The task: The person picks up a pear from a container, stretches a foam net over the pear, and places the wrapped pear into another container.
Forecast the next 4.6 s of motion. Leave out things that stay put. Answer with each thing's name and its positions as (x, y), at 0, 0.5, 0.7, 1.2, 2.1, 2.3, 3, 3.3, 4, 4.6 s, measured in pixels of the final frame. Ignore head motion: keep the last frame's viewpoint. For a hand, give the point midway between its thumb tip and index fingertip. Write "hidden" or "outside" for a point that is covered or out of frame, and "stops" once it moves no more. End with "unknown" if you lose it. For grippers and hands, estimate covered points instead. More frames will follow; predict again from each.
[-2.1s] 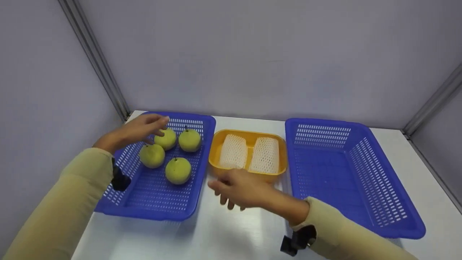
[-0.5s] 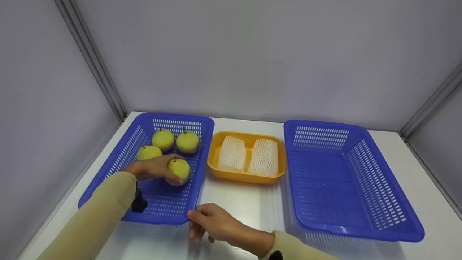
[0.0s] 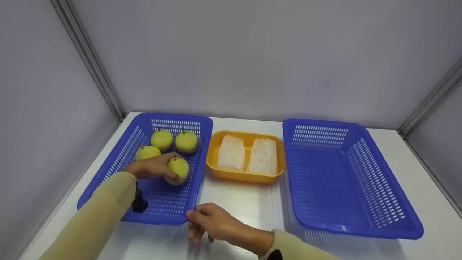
yellow-green pear: (178, 170) (175, 166) (174, 163) (173, 152) (212, 180) (218, 187) (237, 204) (240, 207) stops
left hand: (183, 170) (181, 165) (179, 162) (177, 149) (219, 174) (225, 183) (239, 196) (241, 200) stops
right hand: (190, 218) (189, 218) (189, 219) (196, 212) (229, 187) (230, 187) (242, 200) (244, 204) (246, 204) (260, 186)

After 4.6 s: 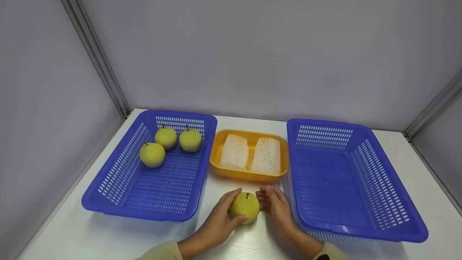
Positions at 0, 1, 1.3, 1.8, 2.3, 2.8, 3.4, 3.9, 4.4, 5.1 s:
white foam net sleeve: (235, 151) (235, 151) (235, 151) (235, 151) (235, 151) (235, 151) (238, 148) (237, 146) (238, 132) (242, 135)
left hand: (245, 200) (246, 200) (245, 199) (240, 179) (239, 135) (239, 145) (232, 151) (233, 147) (233, 132) (241, 134)
right hand: (263, 186) (269, 176) (269, 175) (269, 175) (269, 176) (269, 176) (269, 175) (269, 176) (266, 183) (257, 181)

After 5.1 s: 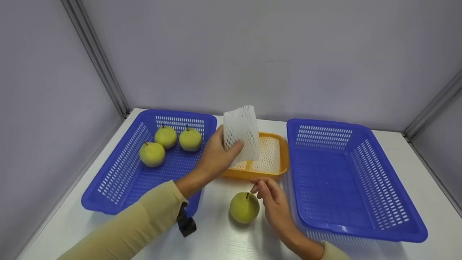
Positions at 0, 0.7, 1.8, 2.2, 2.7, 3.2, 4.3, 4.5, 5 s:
white foam net sleeve: (242, 134) (251, 178) (245, 181) (245, 183) (246, 195) (247, 200) (246, 198) (246, 198) (245, 201)
left hand: (241, 134) (254, 183) (236, 171) (232, 180) (233, 193) (235, 192) (241, 197) (242, 199) (241, 206)
right hand: (256, 181) (257, 174) (254, 179) (258, 184) (260, 196) (260, 200) (248, 198) (248, 201) (247, 206)

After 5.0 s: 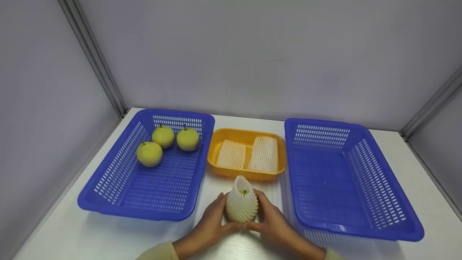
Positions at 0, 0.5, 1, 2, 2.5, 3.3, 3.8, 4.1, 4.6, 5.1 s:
yellow-green pear: (242, 206) (242, 204) (241, 205) (242, 204) (241, 195) (242, 191) stops
white foam net sleeve: (242, 201) (242, 199) (241, 200) (242, 201) (241, 194) (242, 190) (240, 190) (240, 190) (240, 193) (240, 189)
left hand: (239, 206) (239, 196) (240, 199) (241, 200) (236, 188) (235, 182) (231, 180) (231, 181) (236, 186) (229, 182)
right hand: (244, 206) (244, 197) (244, 201) (244, 201) (248, 189) (251, 183) stops

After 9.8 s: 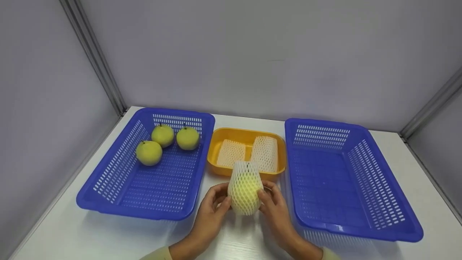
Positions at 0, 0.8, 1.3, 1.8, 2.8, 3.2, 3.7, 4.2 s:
yellow-green pear: (245, 191) (244, 192) (246, 198) (245, 205) (255, 199) (274, 174) (294, 133) (307, 116)
white foam net sleeve: (245, 188) (244, 189) (246, 194) (244, 205) (256, 196) (277, 168) (298, 128) (309, 112)
left hand: (232, 186) (236, 185) (239, 192) (240, 202) (238, 183) (273, 203) (296, 211) (299, 213)
right hand: (258, 182) (250, 185) (250, 192) (249, 201) (260, 190) (280, 163) (298, 125) (310, 111)

